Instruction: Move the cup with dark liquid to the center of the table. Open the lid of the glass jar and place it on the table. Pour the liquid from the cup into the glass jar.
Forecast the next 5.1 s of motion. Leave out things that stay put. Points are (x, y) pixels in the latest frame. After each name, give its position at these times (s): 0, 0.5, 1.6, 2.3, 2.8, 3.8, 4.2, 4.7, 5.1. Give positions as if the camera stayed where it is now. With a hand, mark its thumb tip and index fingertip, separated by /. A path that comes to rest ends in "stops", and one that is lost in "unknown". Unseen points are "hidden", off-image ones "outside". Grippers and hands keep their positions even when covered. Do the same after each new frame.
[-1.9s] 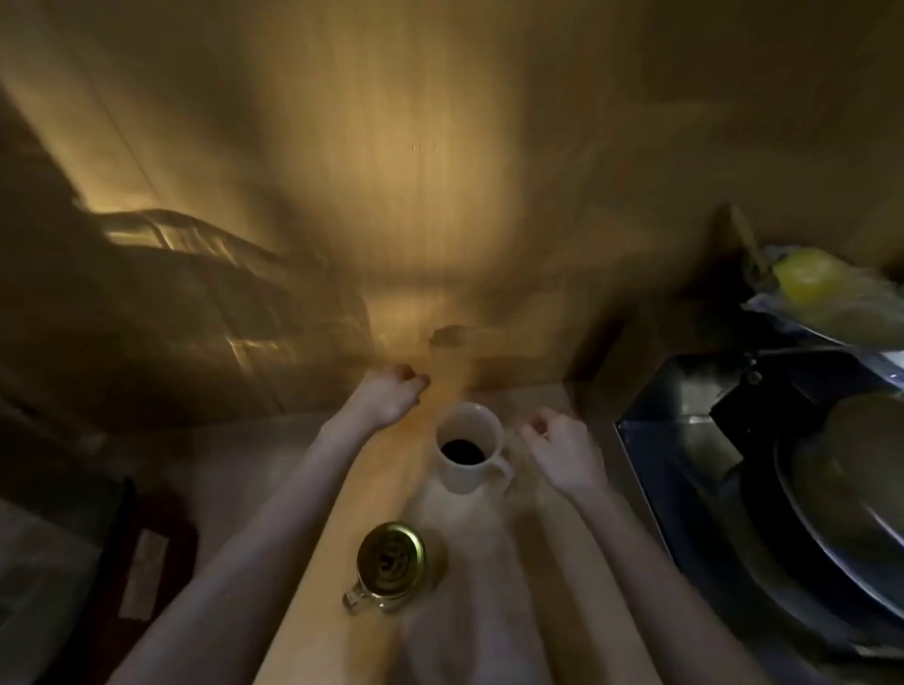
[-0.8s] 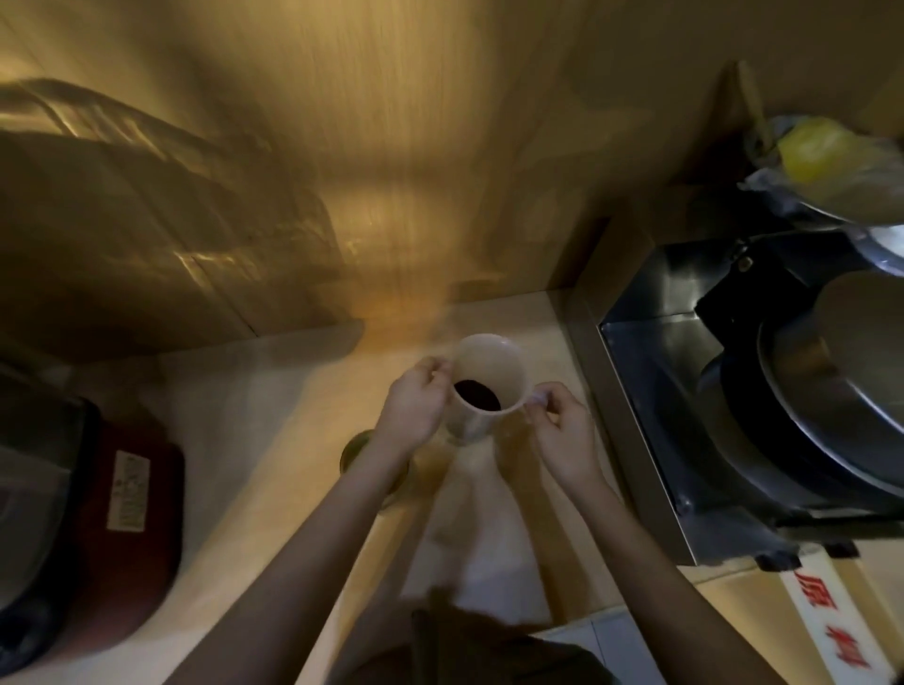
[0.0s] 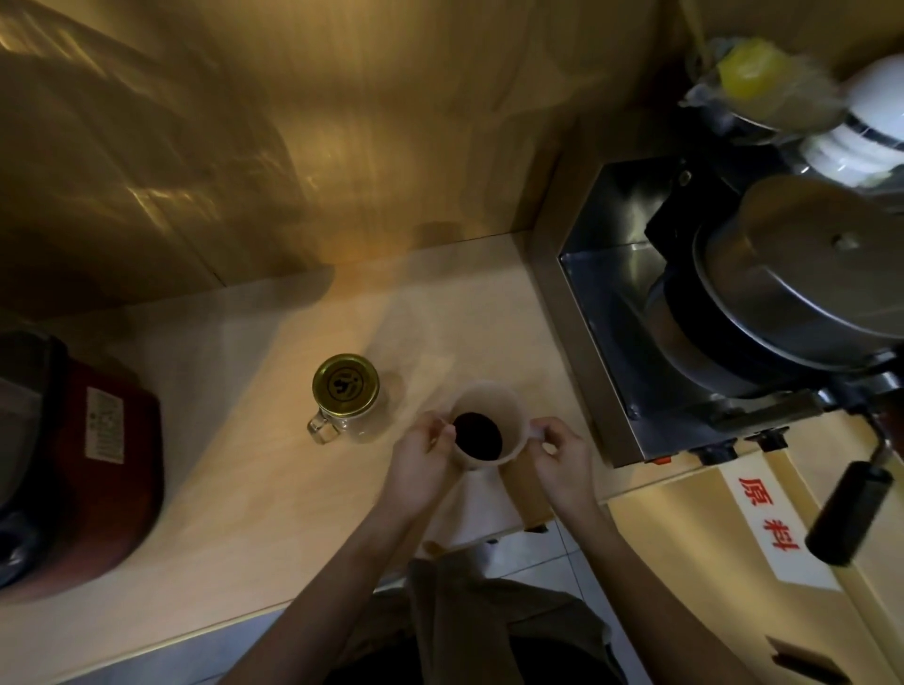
translucent plastic measuring cup: (484, 428) (477, 428) (477, 428) (477, 428) (477, 428) (481, 425) (458, 384) (409, 323) (410, 342)
gold metal jar lid: (346, 384) (346, 384) (395, 326) (401, 347) stops
left hand: (450, 425)/(461, 421) (364, 426)/(374, 412) (368, 422)/(326, 374) (369, 423)/(327, 371) (379, 435)/(319, 367) (366, 432)/(315, 390) (334, 430)/(317, 399) (303, 398)/(329, 418) (315, 384)/(339, 421)
right hand: (528, 438)/(520, 434) (444, 372)/(438, 364) (384, 341)/(397, 302) (398, 375)/(400, 322) (480, 326)/(470, 336) (520, 411)/(514, 436) (493, 338)/(491, 367) (454, 298)/(448, 316) (452, 311)/(462, 333)

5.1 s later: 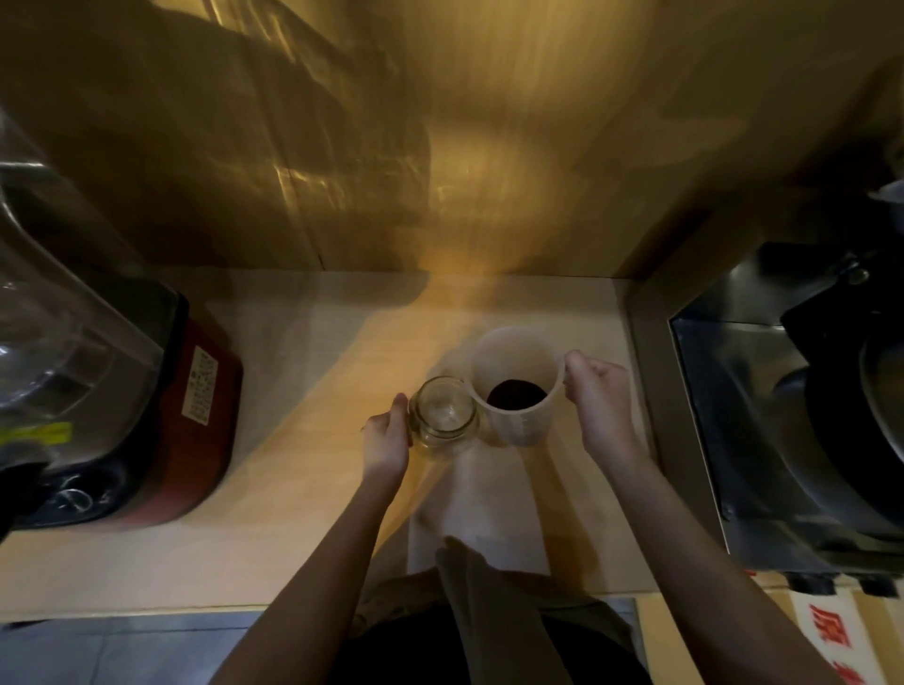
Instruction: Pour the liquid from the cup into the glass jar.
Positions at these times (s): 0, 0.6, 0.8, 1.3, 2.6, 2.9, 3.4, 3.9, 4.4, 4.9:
translucent plastic measuring cup: (517, 383) (567, 314) (564, 312) (561, 318) (590, 272) (591, 271) (589, 278) (585, 271) (574, 267) (574, 252)
glass jar with handle: (444, 414) (455, 387) (456, 391) (469, 392) (478, 382) (482, 381) (481, 384) (476, 375) (473, 375) (472, 365)
left hand: (400, 394)/(415, 438) (403, 348)/(407, 388) (410, 354)/(406, 398) (432, 348)/(423, 403) (440, 331)/(430, 386) (441, 329)/(434, 386) (439, 333)/(431, 389) (430, 328)/(430, 376) (423, 325)/(420, 382) (423, 314)/(416, 369)
right hand: (563, 359)/(574, 387) (601, 253)/(612, 300) (572, 242)/(604, 286) (547, 235)/(599, 277) (537, 212)/(592, 248) (533, 211)/(587, 251) (530, 212)/(582, 258) (530, 197)/(581, 250) (504, 199)/(566, 241) (521, 184)/(575, 232)

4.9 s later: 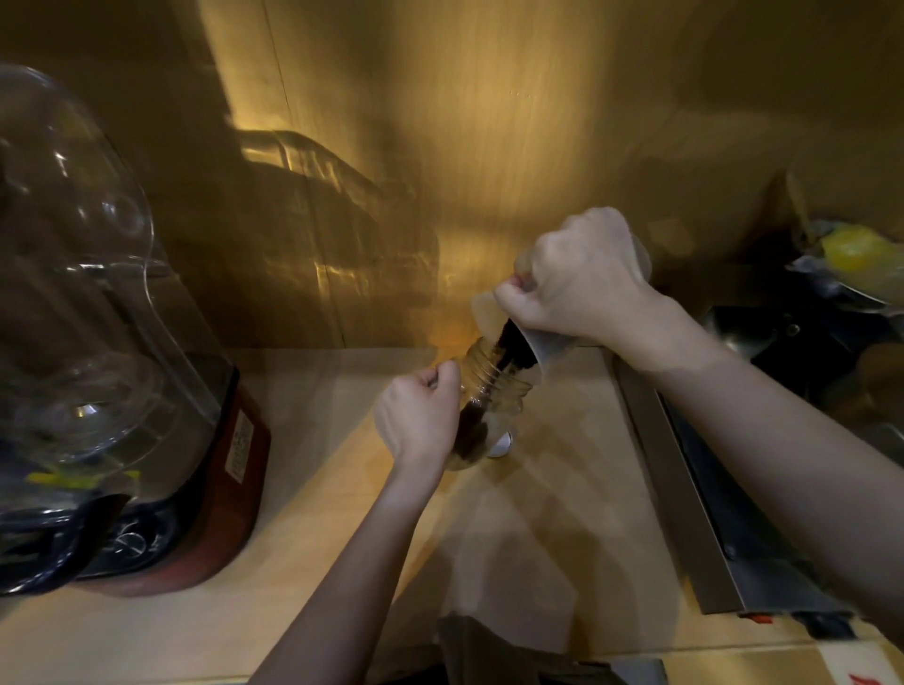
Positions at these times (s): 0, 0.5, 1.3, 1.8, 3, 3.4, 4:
translucent plastic measuring cup: (554, 308) (556, 299) (560, 297) (562, 284) (554, 265) (553, 262) (553, 256)
glass jar with handle: (483, 404) (487, 397) (495, 396) (492, 390) (489, 383) stops
left hand: (442, 365)/(438, 407) (445, 355)/(451, 398) (454, 356)/(457, 397) (450, 351)/(449, 394) (447, 339)/(445, 386) stops
right hand: (513, 263)/(553, 294) (517, 253)/(554, 288) (523, 259)/(557, 288) (512, 256)/(549, 285) (504, 246)/(540, 275) (499, 246)/(537, 273) (498, 244)/(536, 268)

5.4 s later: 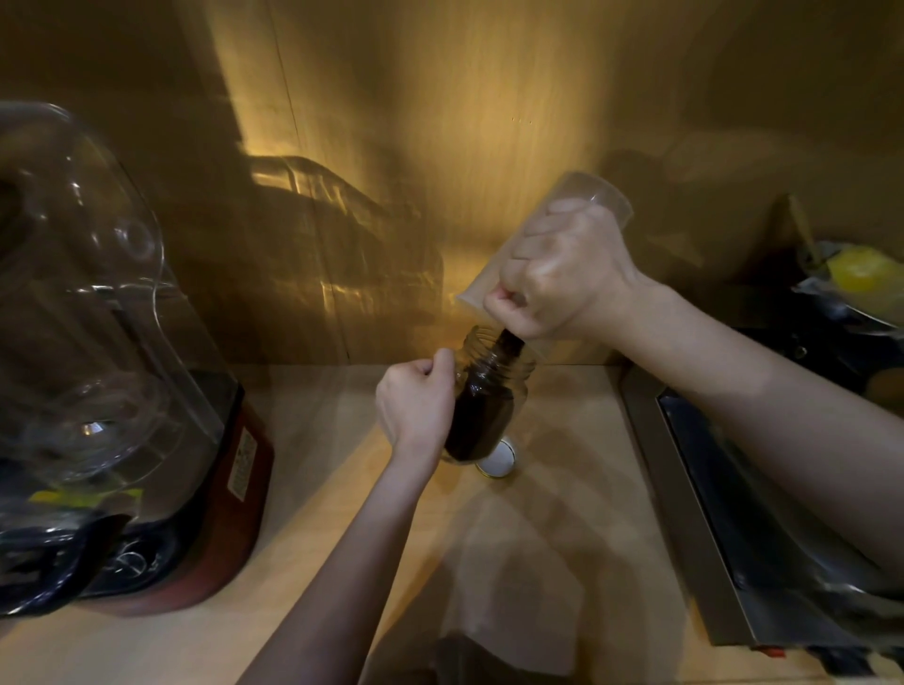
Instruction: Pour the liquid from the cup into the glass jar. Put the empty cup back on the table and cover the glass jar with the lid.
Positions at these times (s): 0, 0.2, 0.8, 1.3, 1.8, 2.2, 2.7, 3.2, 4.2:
translucent plastic measuring cup: (545, 257) (541, 257) (543, 249) (524, 319) (517, 378) (475, 378) (469, 386) stops
glass jar with handle: (486, 397) (488, 398) (489, 396) (470, 410) (443, 456) (449, 484) (450, 491) (446, 495) (439, 487)
gold metal jar lid: (496, 458) (496, 458) (496, 458) (496, 458) (496, 458) (496, 458) (496, 458) (494, 458) (452, 474)
left hand: (441, 352)/(439, 395) (443, 352)/(443, 395) (444, 348)/(443, 395) (418, 370)/(429, 403) (398, 432)/(404, 460) (413, 464)/(420, 481) (415, 469)/(425, 487) (407, 466)/(421, 492) (458, 521)/(438, 455)
right hand: (500, 274)/(531, 294) (495, 280)/(531, 298) (495, 289)/(524, 298) (540, 271)/(561, 306) (547, 359)/(549, 370) (510, 373)/(510, 379) (503, 391)/(498, 398) (473, 480)/(497, 435) (444, 513)/(427, 422)

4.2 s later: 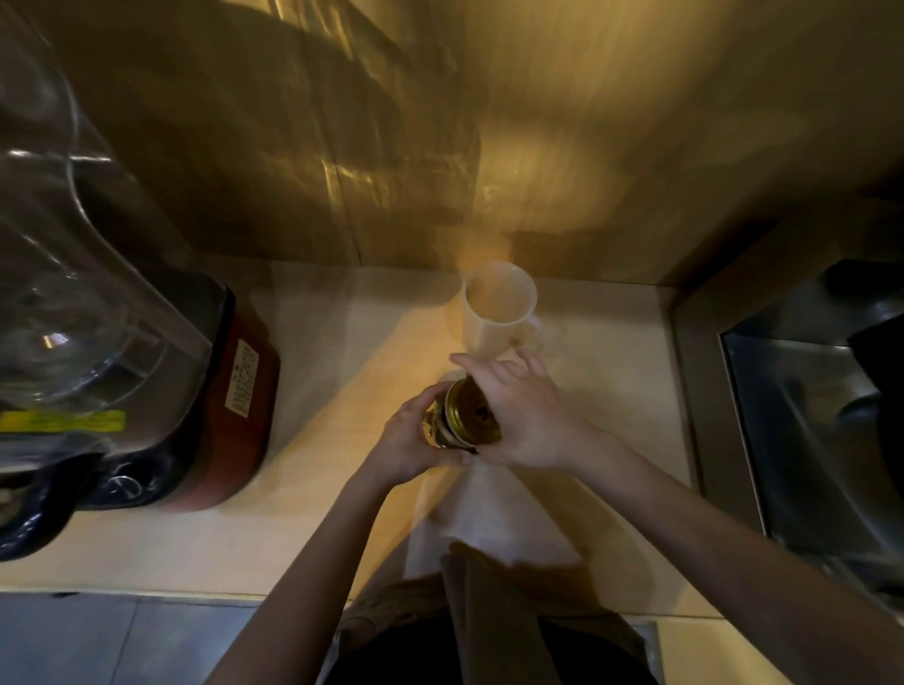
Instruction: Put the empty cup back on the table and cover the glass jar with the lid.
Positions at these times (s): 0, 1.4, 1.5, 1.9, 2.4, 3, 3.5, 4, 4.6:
right hand: (463, 454)/(450, 351) (479, 467)/(476, 370) (480, 456)/(440, 365) (467, 447)/(465, 375) (438, 433)/(496, 384) (475, 445)/(455, 352) (465, 448)/(452, 356) (461, 448)/(447, 359) (456, 451)/(472, 379)

